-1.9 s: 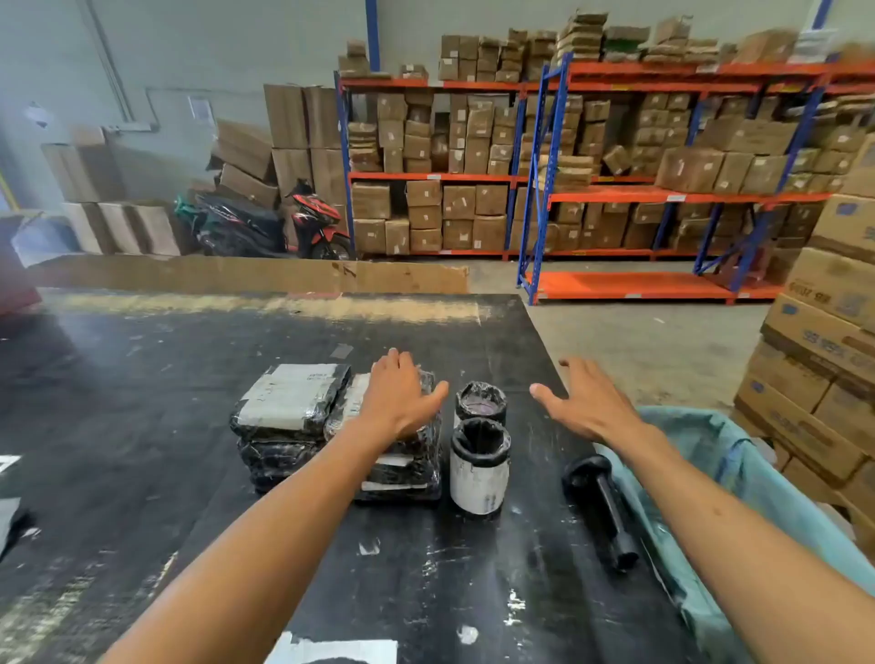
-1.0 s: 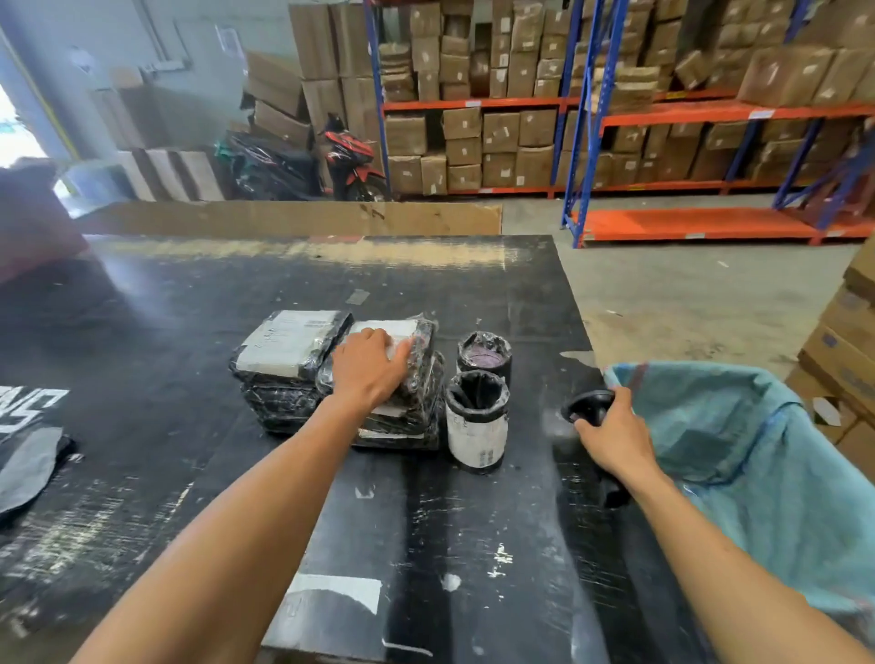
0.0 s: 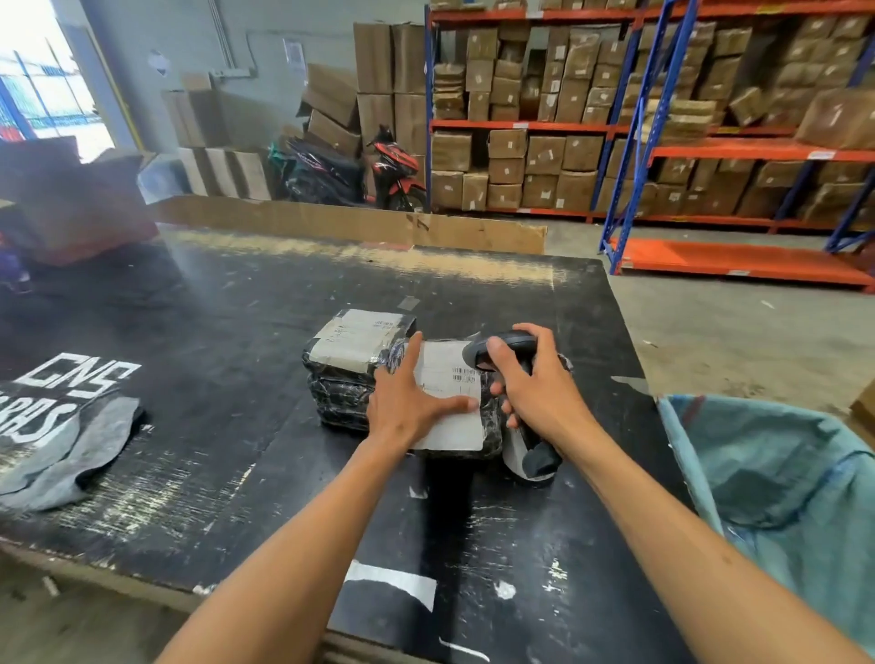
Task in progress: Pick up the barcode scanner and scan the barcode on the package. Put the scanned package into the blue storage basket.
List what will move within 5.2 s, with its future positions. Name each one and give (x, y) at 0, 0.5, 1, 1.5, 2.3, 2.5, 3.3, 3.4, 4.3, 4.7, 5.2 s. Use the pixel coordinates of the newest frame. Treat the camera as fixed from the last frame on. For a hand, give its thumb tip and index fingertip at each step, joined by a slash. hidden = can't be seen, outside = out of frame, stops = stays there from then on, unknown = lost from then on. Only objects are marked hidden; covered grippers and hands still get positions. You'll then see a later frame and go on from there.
black barcode scanner: (520, 390) (488, 411) (469, 406) (457, 503) (450, 508) stops
black wrapped flat package with white label: (444, 394) (424, 392) (405, 388) (348, 331) (477, 365) (598, 383) (784, 504) (756, 510) (674, 519) (670, 516) (697, 520)
left hand: (481, 398)/(416, 331) (463, 391)/(397, 325) (447, 386)/(382, 323) (386, 320)/(314, 275) (511, 362)/(464, 295) (598, 332)/(576, 302) (715, 444)/(674, 408) (709, 444)/(671, 402) (690, 445)/(664, 403) stops
right hand: (490, 339)/(509, 326) (466, 347)/(492, 342) (454, 348)/(486, 334) (440, 468)/(466, 433) (542, 371)/(587, 333) (607, 383)/(675, 328) (781, 511)/(787, 472) (750, 515)/(755, 478) (670, 522)/(680, 507) (640, 542)/(647, 505) (668, 508)/(677, 480)

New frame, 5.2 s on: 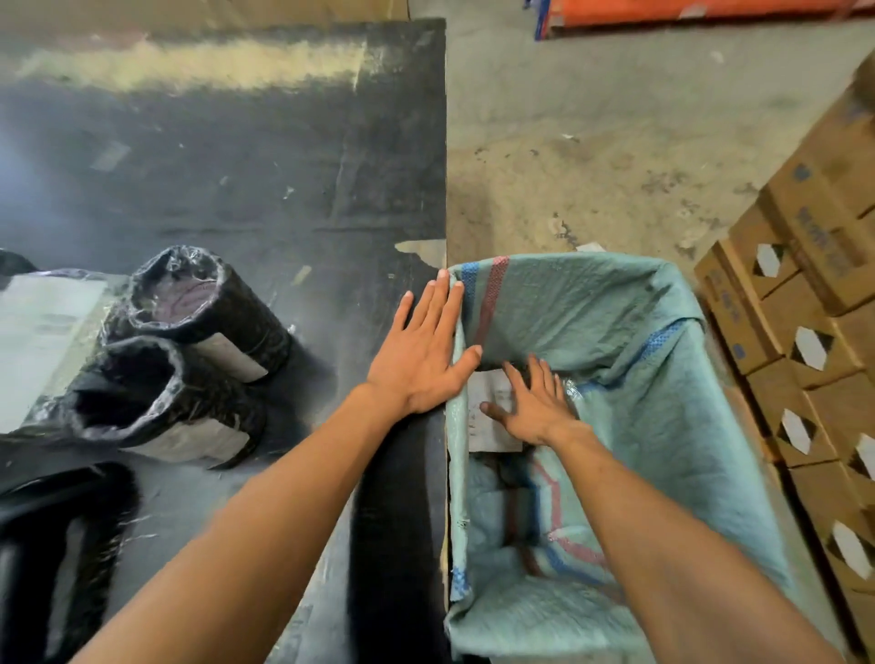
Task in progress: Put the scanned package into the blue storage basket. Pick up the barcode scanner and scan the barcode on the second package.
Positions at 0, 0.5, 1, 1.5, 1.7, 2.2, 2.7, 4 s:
black barcode scanner: (38, 555) (38, 555) (38, 555) (46, 579) (74, 581) outside outside (92, 587)
black wrapped flat package with white label: (48, 349) (48, 349) (48, 349) (35, 367) (34, 372) outside outside outside
left hand: (476, 344)/(454, 281) (432, 275)/(398, 241) (12, 279)/outside (60, 368)/outside (60, 376)/outside outside outside outside
right hand: (481, 400)/(505, 356) (460, 303)/(509, 263) outside outside/(90, 455) (19, 584)/(88, 489) outside outside (48, 543)/(116, 472)

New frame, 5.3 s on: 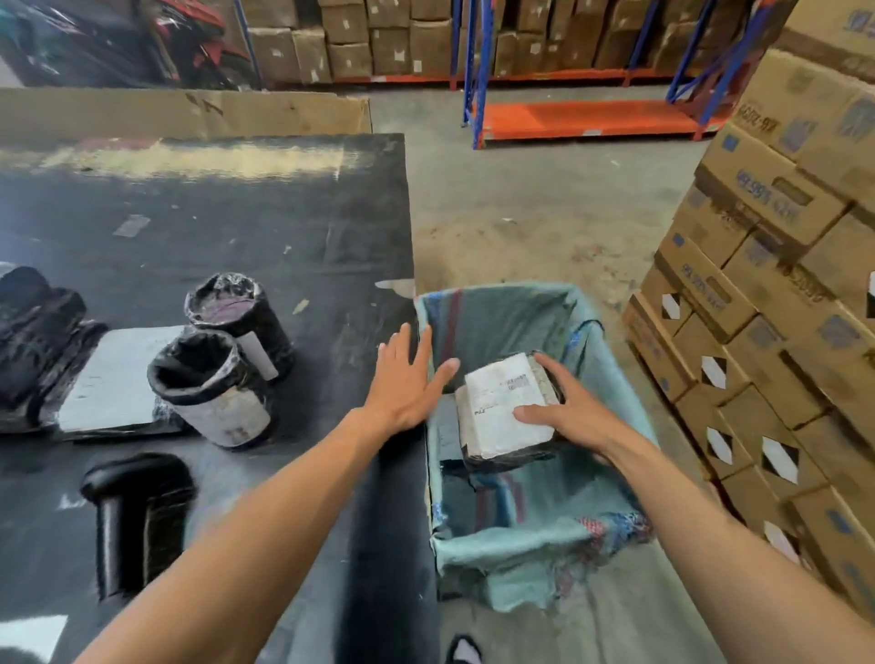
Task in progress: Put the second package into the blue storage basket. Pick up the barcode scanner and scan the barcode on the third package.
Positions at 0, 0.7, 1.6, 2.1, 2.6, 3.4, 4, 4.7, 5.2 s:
black barcode scanner: (126, 513) (126, 513) (126, 513) (126, 513) (126, 513) (126, 537) (78, 438) outside outside
black wrapped flat package with white label: (506, 411) (469, 494) (472, 503) (480, 498) stops
black wrapped flat package with white label: (123, 381) (123, 381) (123, 381) (123, 381) (123, 381) (120, 389) (141, 419) (11, 428) (9, 423)
left hand: (453, 359)/(423, 325) (443, 372)/(428, 336) (443, 374)/(429, 335) (438, 372)/(413, 340) (176, 252)/(160, 218) (109, 401)/(103, 394) (136, 428)/(78, 360) (42, 445)/outside (32, 438)/outside
right hand: (517, 419)/(531, 359) (463, 509)/(489, 457) (456, 534)/(466, 467) (466, 401)/(491, 389) (217, 262)/(303, 238) (99, 524)/(167, 442) (59, 414)/(104, 361) outside/(36, 333) outside/(12, 332)

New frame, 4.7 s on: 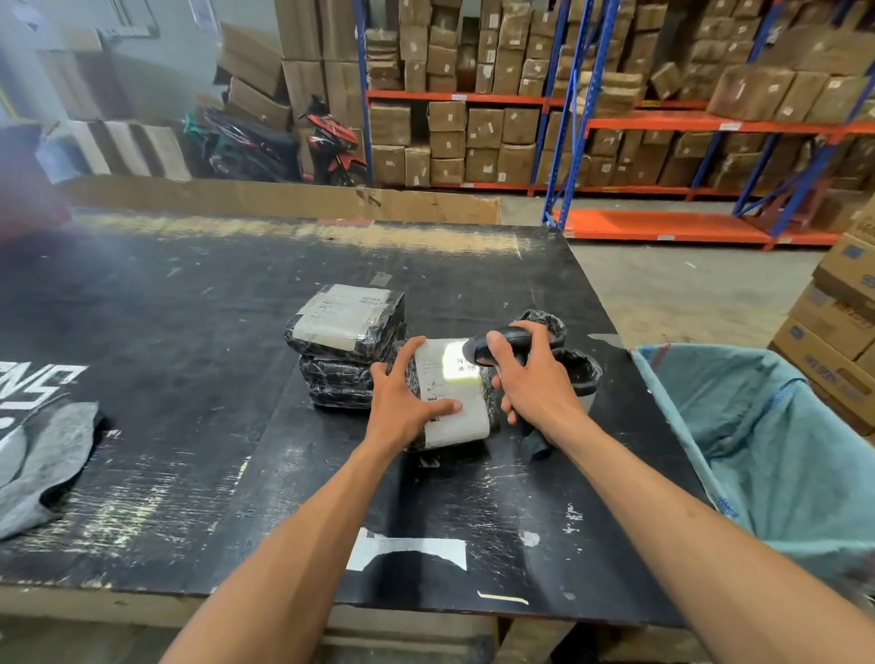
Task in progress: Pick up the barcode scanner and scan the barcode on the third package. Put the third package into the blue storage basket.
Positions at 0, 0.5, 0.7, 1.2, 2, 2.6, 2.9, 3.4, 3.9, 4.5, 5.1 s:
black barcode scanner: (515, 383) (521, 379) (523, 381) (514, 417) (458, 470) (458, 458) stops
black wrapped flat package with white label: (448, 392) (449, 388) (448, 388) (434, 352) (412, 321) (621, 302) (737, 318) (721, 435) (651, 449) (643, 450) (662, 455)
left hand: (464, 406)/(429, 340) (460, 400)/(421, 335) (461, 401)/(424, 335) (447, 373)/(410, 306) (432, 337)/(375, 275) (617, 314)/(578, 250) (733, 293)/(695, 246) (682, 373)/(646, 348) (660, 378)/(638, 350) stops
right hand: (490, 333)/(507, 326) (493, 331)/(512, 322) (495, 331)/(512, 323) (490, 379)/(514, 355) (433, 438)/(465, 411) (637, 310)/(670, 242) (750, 331)/(772, 274) (737, 440)/(732, 400) (661, 452)/(662, 420) (623, 472)/(622, 428) (656, 452)/(662, 407)

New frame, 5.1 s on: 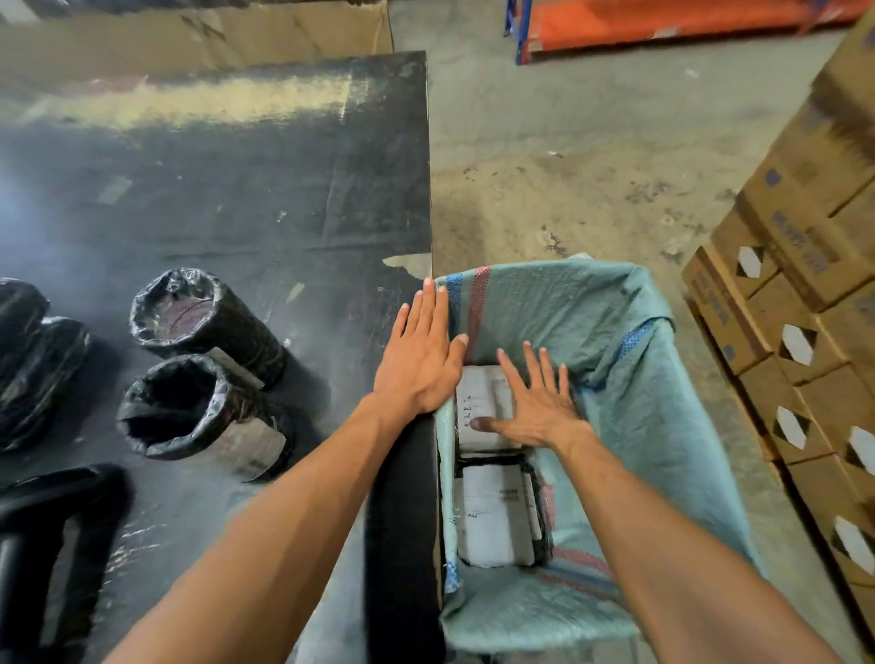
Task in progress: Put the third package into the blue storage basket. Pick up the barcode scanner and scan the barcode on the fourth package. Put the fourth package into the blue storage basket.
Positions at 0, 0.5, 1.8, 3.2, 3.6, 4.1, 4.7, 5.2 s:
black barcode scanner: (34, 555) (34, 555) (45, 568) outside outside outside (38, 537) (38, 537)
black wrapped flat package with white label: outside outside outside outside outside outside outside (57, 291)
left hand: (457, 332)/(436, 286) (437, 315)/(410, 291) outside outside outside outside outside outside
right hand: (471, 420)/(503, 347) (459, 366)/(518, 294) (29, 536)/(88, 447) outside outside outside/(15, 392) outside/(9, 359) outside/(90, 119)

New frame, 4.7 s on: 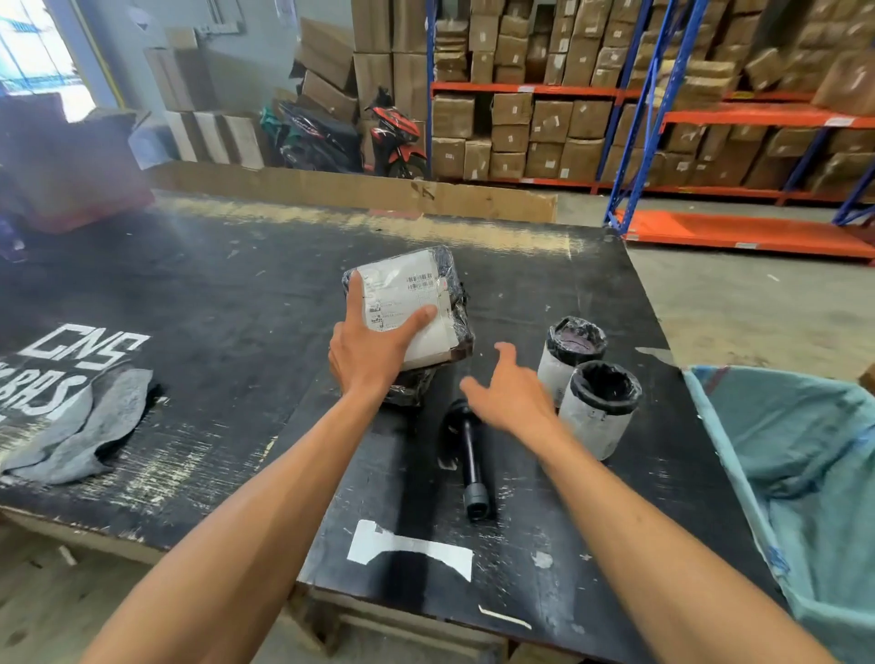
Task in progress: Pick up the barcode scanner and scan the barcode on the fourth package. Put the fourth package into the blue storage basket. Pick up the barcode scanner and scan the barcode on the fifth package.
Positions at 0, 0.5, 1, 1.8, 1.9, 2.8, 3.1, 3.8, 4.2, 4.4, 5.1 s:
black barcode scanner: (469, 456) (469, 456) (469, 456) (469, 456) (469, 456) (469, 456) (469, 456) (469, 456) (469, 456) (469, 456) (482, 372)
black wrapped flat package with white label: (410, 308) (659, 301) (836, 408) (733, 552) (730, 558) (726, 568) (730, 575) hidden hidden hidden hidden
black wrapped flat package with white label: (410, 375) (410, 375) (410, 375) (410, 375) (410, 375) (410, 375) (410, 375) (410, 375) (410, 375) (397, 336) (400, 330)
left hand: (430, 301)/(353, 272) (622, 259)/(596, 239) (775, 351)/(724, 336) (724, 428)/(704, 396) (723, 429)/(704, 396) (722, 431)/(703, 397) (727, 431)/(704, 395) (655, 303)/(623, 289) (429, 307)/(399, 298) (400, 328)/(358, 308) (415, 332)/(377, 280)
right hand: (464, 376)/(500, 342) (661, 282)/(688, 240) (837, 411)/(856, 371) (719, 548)/(725, 511) (718, 556)/(728, 516) (698, 578)/(708, 524) (707, 531)/(719, 503) (680, 332)/(712, 321) (471, 345)/(506, 323) (437, 401)/(481, 371) (472, 349)/(481, 337)

